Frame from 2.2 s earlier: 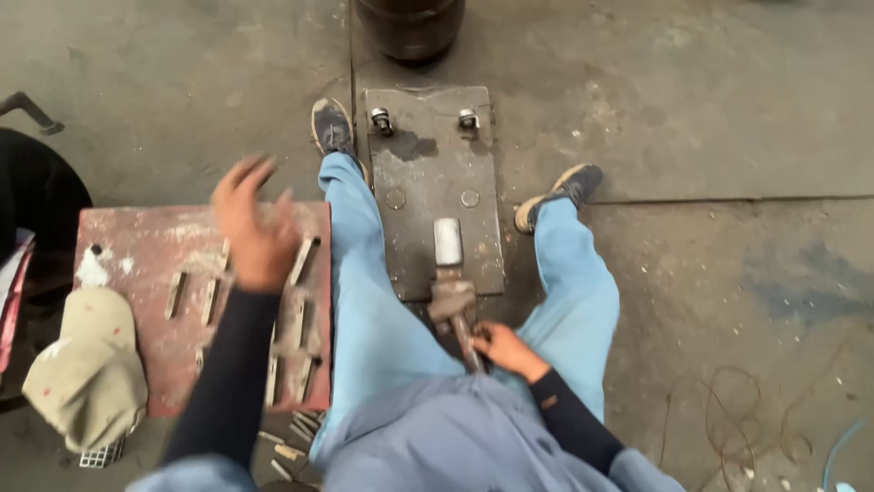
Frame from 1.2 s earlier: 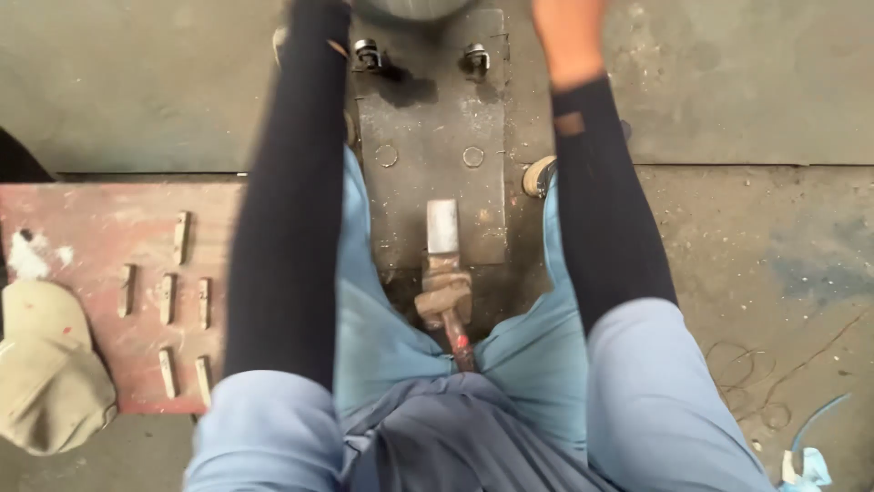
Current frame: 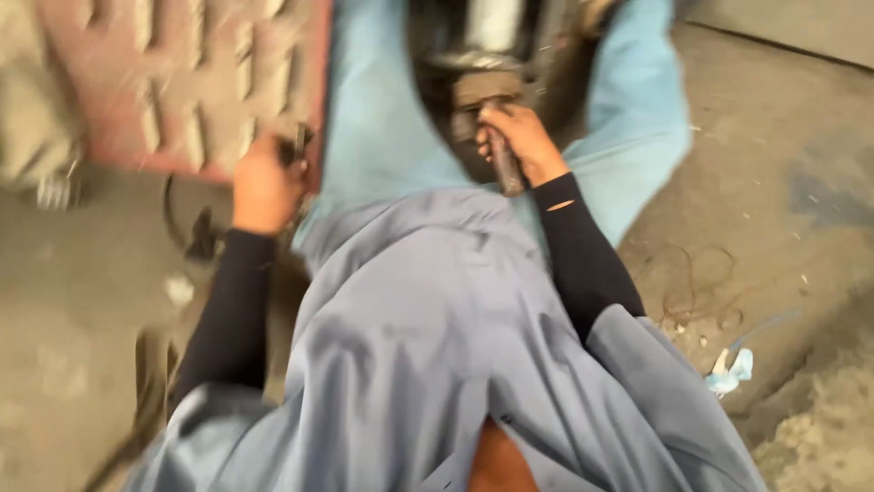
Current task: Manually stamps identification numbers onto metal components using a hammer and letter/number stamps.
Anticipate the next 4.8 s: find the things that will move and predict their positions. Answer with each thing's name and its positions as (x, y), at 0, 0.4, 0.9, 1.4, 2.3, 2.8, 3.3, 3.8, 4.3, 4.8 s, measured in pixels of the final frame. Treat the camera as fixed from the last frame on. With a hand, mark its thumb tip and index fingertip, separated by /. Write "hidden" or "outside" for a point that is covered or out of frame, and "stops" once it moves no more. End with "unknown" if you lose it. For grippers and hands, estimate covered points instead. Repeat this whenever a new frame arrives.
short-handled steel hammer: (493, 109) (521, 119) (729, 114) (503, 141) (584, 119) (512, 133) (509, 152) (509, 152) (509, 152) (534, 165)
gas cylinder with chalk number: (492, 11) (492, 11) (492, 11) (492, 11) (492, 11) (492, 11) outside outside outside outside
steel stamp marked 2: (296, 145) (477, 39) (511, 65) (450, 101) (319, 179) stops
steel stamp marked 1: (247, 137) (247, 137) (247, 137) (247, 137) (510, 30) (466, 40) (376, 108) (283, 178) stops
left hand: (304, 165)/(287, 143) (488, 56)/(487, 36) (494, 63)/(502, 50) (308, 136)/(299, 110) (507, 36)/(514, 15) (451, 45)/(456, 25) (336, 107)/(290, 72) (445, 17)/(451, 32) (511, 47)/(480, 36) (352, 27)/(337, 5)
right hand: (489, 114)/(487, 118) (509, 136)/(524, 125) (679, 52)/(656, 37) (494, 159)/(514, 143) (562, 128)/(565, 136) (505, 112)/(520, 108) (552, 38)/(557, 51) (546, 24)/(539, 40) (548, 47)/(517, 58) (524, 162)/(517, 175)

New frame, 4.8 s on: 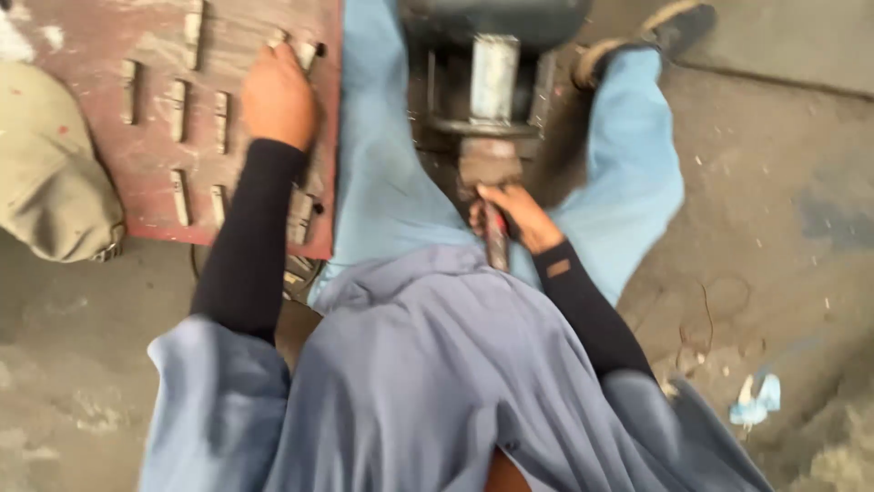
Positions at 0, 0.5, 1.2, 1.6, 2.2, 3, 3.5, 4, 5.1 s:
short-handled steel hammer: (492, 191) (511, 151) (557, 106) (501, 171) (514, 167) (518, 158) (626, 107) (511, 160) (522, 168)
steel stamp marked 5: (306, 57) (478, 44) (488, 61) (297, 75) stops
rusty steel stamp: (277, 41) (277, 41) (277, 41) (251, 40) (505, 45) (473, 49) (488, 74) hidden (241, 69)
long steel stamp: (194, 36) (194, 36) (194, 36) (194, 36) (194, 36) (194, 36) (194, 36) hidden (504, 57)
left hand: (296, 68)/(277, 49) (482, 61)/(477, 43) (474, 67)/(482, 50) (310, 66)/(291, 45) (493, 64)/(489, 46) (485, 67)/(483, 50) (480, 80)/(484, 66) (404, 48)/(396, 28) (506, 70)/(504, 55)
right hand: (483, 188)/(479, 199) (497, 160)/(512, 156) (529, 107)/(552, 102) (495, 183)/(513, 170) (503, 184)/(518, 181) (505, 173)/(518, 169) (568, 145)/(574, 157) (504, 182)/(524, 179) (514, 187)/(533, 173)

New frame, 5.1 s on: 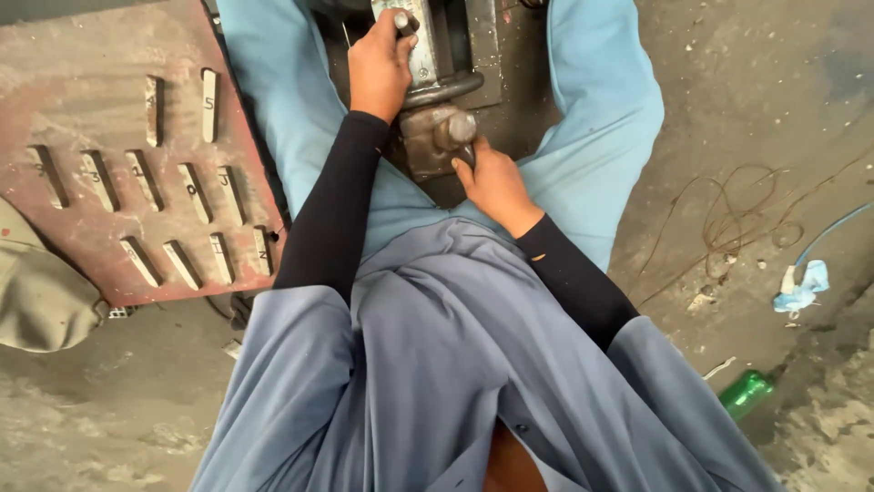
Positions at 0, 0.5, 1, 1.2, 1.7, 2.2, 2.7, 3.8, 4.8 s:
short-handled steel hammer: (459, 139) (438, 78) (462, 139) (448, 132) (457, 153) (548, 145) (440, 136) (501, 57) (437, 139)
steel stamp marked 5: (209, 105) (209, 105) (209, 105) (209, 105) (209, 105) (209, 105) (209, 105) (392, 40) (137, 75)
long steel stamp: (403, 22) (411, 58) (265, 67) (202, 71) (32, 82) stops
steel stamp marked 8: (139, 261) (139, 261) (123, 268) (116, 270) (380, 24) (388, 44) (56, 248) (76, 256) (76, 256)
steel stamp with black mark: (231, 195) (231, 195) (231, 195) (231, 195) (231, 195) (231, 195) (231, 195) (231, 195) (247, 128)
left hand: (413, 35)/(405, 19) (407, 68)/(410, 48) (83, 163)/(75, 153) (139, 275)/(106, 261) (390, 41)/(380, 19) (391, 55)/(387, 34) (81, 249)/(50, 229) (389, 49)/(387, 28) (279, 136)/(271, 115)
right hand: (457, 160)/(477, 140) (441, 103)/(458, 84) (458, 154)/(481, 137) (445, 148)/(463, 123) (449, 167)/(458, 171) (460, 123)/(459, 115) (441, 156)/(461, 137) (468, 102)/(475, 117) (435, 160)/(454, 152)

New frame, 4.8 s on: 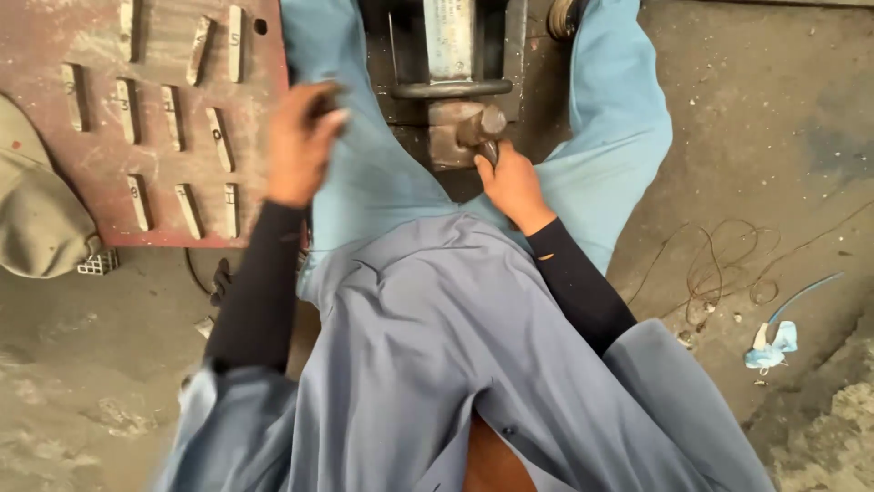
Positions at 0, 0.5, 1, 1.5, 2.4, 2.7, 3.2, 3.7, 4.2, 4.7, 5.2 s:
short-handled steel hammer: (485, 137) (566, 89) (457, 147) (457, 126) stops
gas cylinder with chalk number: (448, 11) (448, 11) (448, 11) outside outside outside hidden hidden hidden hidden hidden
rusty steel stamp: (199, 49) (199, 49) (199, 49) (199, 49) (199, 49) (199, 49) (199, 49) (199, 49) outside (172, 1) (172, 1)
steel stamp with black mark: (325, 100) (457, 45) (322, 43) (278, 70) (194, 122) (194, 122) (194, 122) (194, 122) (194, 122) (243, 91) (258, 112)
left hand: (349, 112)/(345, 93) (457, 51)/(456, 35) (330, 63)/(321, 27) (334, 124)/(295, 86) outside outside unknown
right hand: (478, 158)/(495, 153) (541, 120)/(548, 129) (453, 161)/(465, 161) (528, 80)/(517, 82) outside outside outside (517, 79)/(516, 75) (501, 115)/(501, 110) (496, 126)/(497, 119) (496, 129)/(499, 121)

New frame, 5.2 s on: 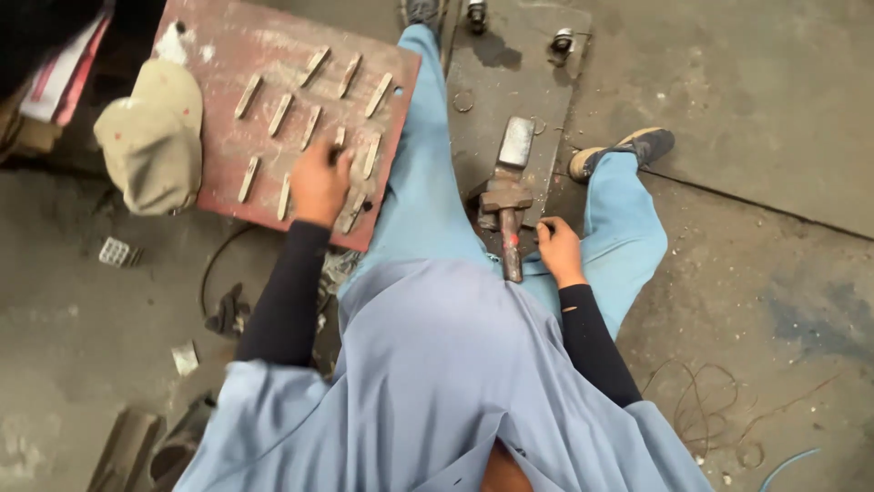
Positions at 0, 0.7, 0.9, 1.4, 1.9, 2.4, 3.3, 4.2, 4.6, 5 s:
left hand: (350, 157)/(338, 153) (299, 223)/(306, 247) (296, 226)/(320, 241) (299, 229)/(303, 236) stops
right hand: (539, 224)/(541, 221) (522, 227)/(526, 228) (520, 229)/(524, 230) stops

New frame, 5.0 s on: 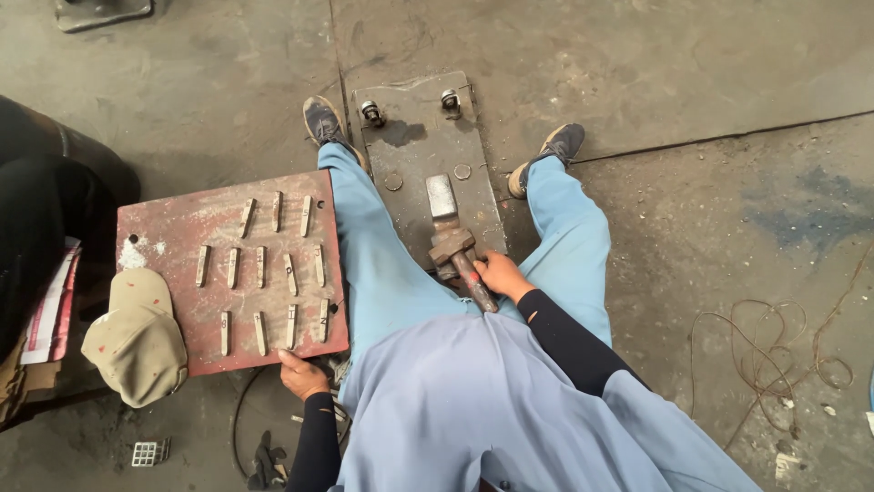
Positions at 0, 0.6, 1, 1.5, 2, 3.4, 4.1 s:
left hand: (281, 348)/(296, 351) (283, 348)/(297, 351) (282, 348)/(295, 351) (292, 342)/(306, 344) (295, 335)/(308, 340) unknown
right hand: (475, 261)/(482, 257) (475, 261)/(481, 257) (474, 261)/(481, 256) (479, 251)/(484, 246) (482, 247)/(485, 243) (473, 181)/(473, 184) (458, 111)/(449, 120)

